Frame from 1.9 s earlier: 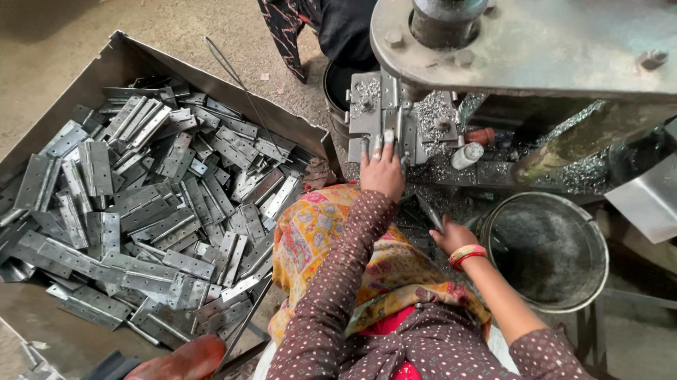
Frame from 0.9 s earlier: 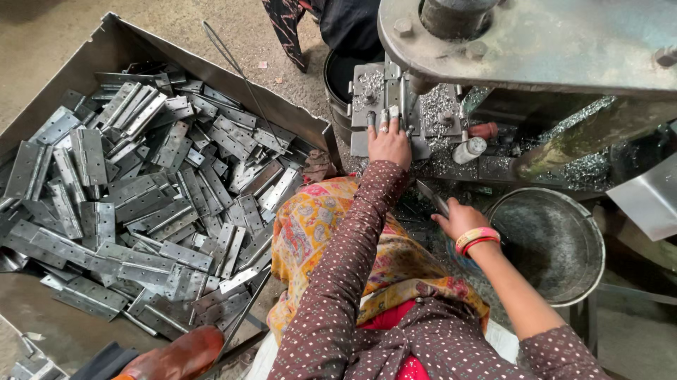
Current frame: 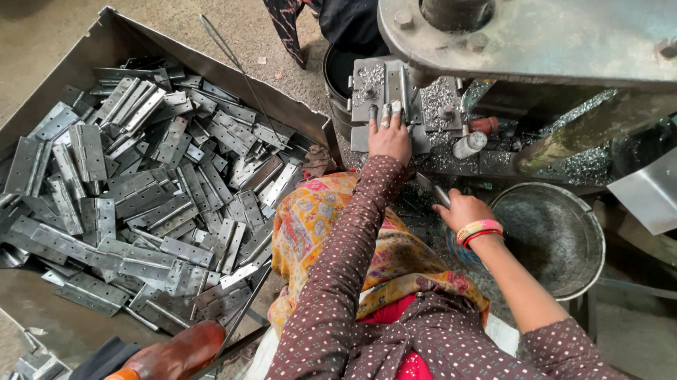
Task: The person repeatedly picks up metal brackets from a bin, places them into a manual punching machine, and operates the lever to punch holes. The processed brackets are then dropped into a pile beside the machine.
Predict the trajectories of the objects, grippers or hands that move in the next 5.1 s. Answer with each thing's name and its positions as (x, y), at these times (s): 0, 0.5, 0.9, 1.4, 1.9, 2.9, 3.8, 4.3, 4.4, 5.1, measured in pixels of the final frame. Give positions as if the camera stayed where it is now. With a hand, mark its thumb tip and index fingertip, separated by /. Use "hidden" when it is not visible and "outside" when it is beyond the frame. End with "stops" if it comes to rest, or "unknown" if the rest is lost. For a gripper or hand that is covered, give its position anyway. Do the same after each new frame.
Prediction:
metal press lever: (434, 190) (433, 194) (427, 208) (442, 199) (433, 198) (433, 206) (430, 204) (433, 196) (432, 202) (438, 199)
steel hinge bracket: (402, 95) (397, 86) (396, 90) (421, 159) (390, 132) (403, 131) (400, 97) (398, 87) (399, 87) (394, 86)
left hand: (401, 133)/(398, 130) (396, 127)/(395, 126) (393, 124)/(391, 124) (416, 181)/(417, 169) (398, 151)/(397, 133) (399, 158)/(396, 150) (404, 135)/(402, 132) (399, 132)/(397, 129) (398, 128)/(397, 126) (230, 174)/(226, 171)
right hand: (435, 211)/(453, 207) (436, 217)/(452, 213) (429, 224)/(447, 221) (449, 195)/(472, 178) (448, 197)/(470, 180) (432, 226)/(451, 213) (432, 221)/(447, 215) (435, 214)/(453, 210) (433, 221)/(449, 218) (438, 217)/(459, 215)

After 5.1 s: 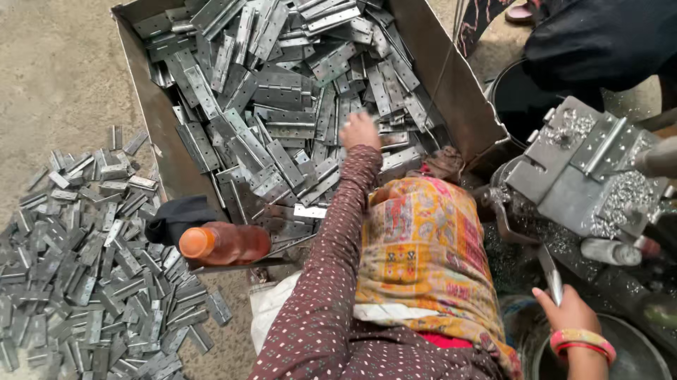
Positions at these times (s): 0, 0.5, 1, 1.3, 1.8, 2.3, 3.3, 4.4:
metal press lever: (549, 271) (553, 271) (546, 265) (548, 274) (528, 268) (538, 266) stops
steel hinge bracket: hidden (346, 124) (554, 172) (571, 218) (579, 179) (580, 166) (594, 149) (606, 143)
left hand: (367, 123)/(364, 118) (344, 136)/(341, 129) (534, 215)/(549, 195) (558, 248)/(557, 221) (553, 209)/(552, 194) (563, 194)/(560, 182) (567, 190)/(560, 187) (570, 177)/(564, 177)
right hand: (536, 288)/(558, 299) (540, 288)/(558, 296) (532, 284)/(555, 291) (533, 285)/(556, 294) (520, 284)/(534, 292) (527, 285)/(546, 294) stops

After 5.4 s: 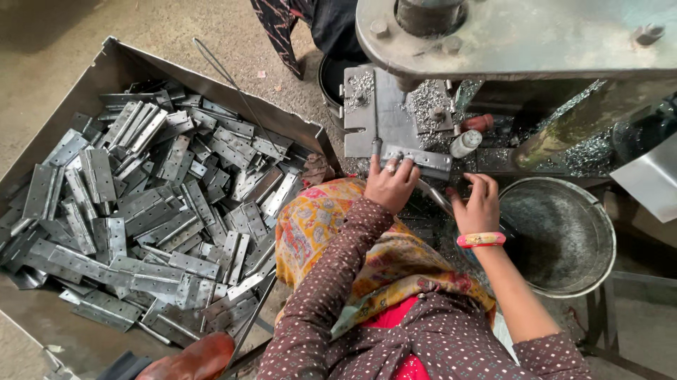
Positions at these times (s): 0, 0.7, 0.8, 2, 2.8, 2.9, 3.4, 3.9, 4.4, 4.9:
steel hinge bracket: (417, 161) (378, 136) (398, 131) (387, 112) (383, 91) (387, 85) (383, 89) stops
steel hinge bracket: hidden hidden hidden hidden hidden hidden hidden hidden (361, 129) (395, 156)
left hand: (408, 172)/(410, 165) (395, 164)/(379, 147) (403, 162)/(394, 147) (392, 151)/(387, 141) (389, 129)/(388, 128) (385, 124)/(385, 121) (280, 193)/(274, 181) (250, 236)/(250, 235) (369, 155)/(366, 135) (396, 184)/(381, 173)
right hand: (449, 189)/(468, 173) (446, 192)/(462, 178) (444, 194)/(460, 180) (433, 220)/(452, 214) (434, 218)/(452, 214) (434, 218)/(451, 215) (440, 214)/(462, 212) (437, 209)/(456, 200) (431, 215)/(450, 207) (431, 217)/(450, 209)

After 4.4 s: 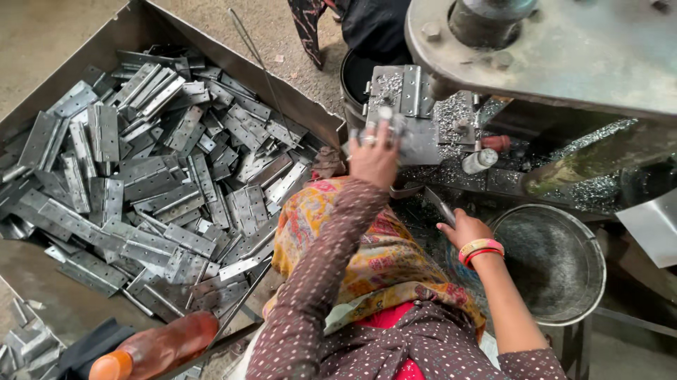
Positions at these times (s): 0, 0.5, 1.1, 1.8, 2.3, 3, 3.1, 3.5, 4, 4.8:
steel hinge bracket: (389, 129) (416, 161) (417, 148) (415, 130) (417, 111) (416, 102) (414, 104) (416, 94) (422, 141) (401, 134)
left hand: (393, 156)/(394, 135) (413, 190)/(399, 176) (415, 170)/(409, 163) (416, 164)/(410, 161) (410, 147)/(406, 141) (414, 149)/(411, 149) (413, 146)/(410, 148) (408, 130)/(406, 134) (423, 178)/(421, 163) (414, 144)/(412, 135)
right hand: (438, 226)/(457, 222) (437, 228)/(457, 223) (438, 226)/(458, 223) (435, 233)/(449, 230) (437, 229)/(450, 229) (435, 233)/(450, 234) (437, 230)/(455, 227) (435, 231)/(449, 231) (451, 212)/(466, 202) (453, 211)/(468, 202)

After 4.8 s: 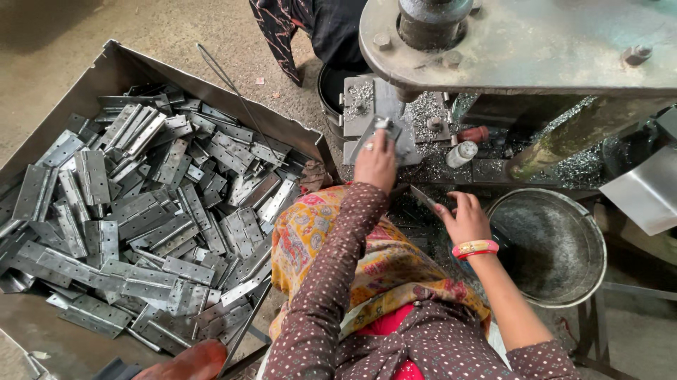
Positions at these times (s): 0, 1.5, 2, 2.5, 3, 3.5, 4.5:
metal press lever: (426, 202) (426, 209) (423, 216) (426, 209) (434, 201) (434, 198) (429, 205)
steel hinge bracket: (377, 137) (388, 117) (387, 111) (387, 98) stops
left hand: (390, 145)/(387, 137) (387, 160)/(384, 155) (391, 150)/(388, 147) (389, 136)/(386, 137) (304, 177)/(297, 160) (214, 254)/(221, 238) (391, 187)/(406, 175)
right hand: (438, 206)/(451, 195) (429, 227)/(443, 224) (427, 230)/(442, 227) (428, 227)/(447, 223) (431, 219)/(452, 215) (434, 218)/(456, 214) (431, 223)/(449, 217)

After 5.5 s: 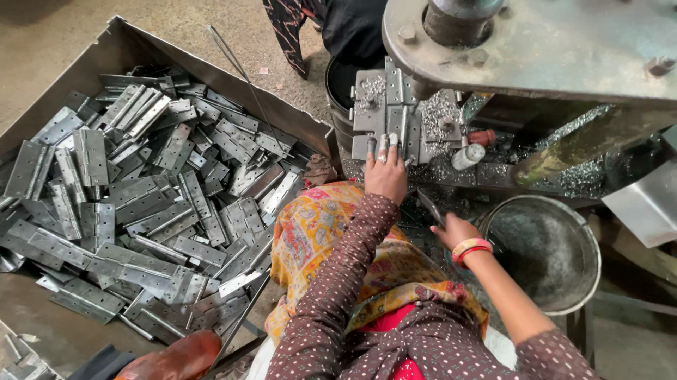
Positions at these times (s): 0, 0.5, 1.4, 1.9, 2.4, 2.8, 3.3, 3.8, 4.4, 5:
steel hinge bracket: (403, 131) (401, 109) (398, 92) (400, 97) (405, 136) (432, 173) (388, 137) (402, 128) (385, 108) (397, 124)
left hand: (398, 166)/(396, 156) (398, 151)/(394, 145) (394, 130)/(393, 130) (397, 134)/(394, 136) (410, 169)/(409, 160) (417, 186)/(418, 180) (388, 149)/(386, 127) (402, 159)/(398, 149) (378, 137)/(380, 116) (402, 158)/(393, 148)
right hand: (433, 225)/(446, 222) (432, 226)/(446, 223) (434, 220)/(451, 216) (433, 216)/(448, 212) (441, 206)/(454, 198) (441, 206)/(455, 197) (442, 208)/(455, 199) (439, 210)/(453, 201) (432, 226)/(451, 221) (432, 222)/(450, 217)

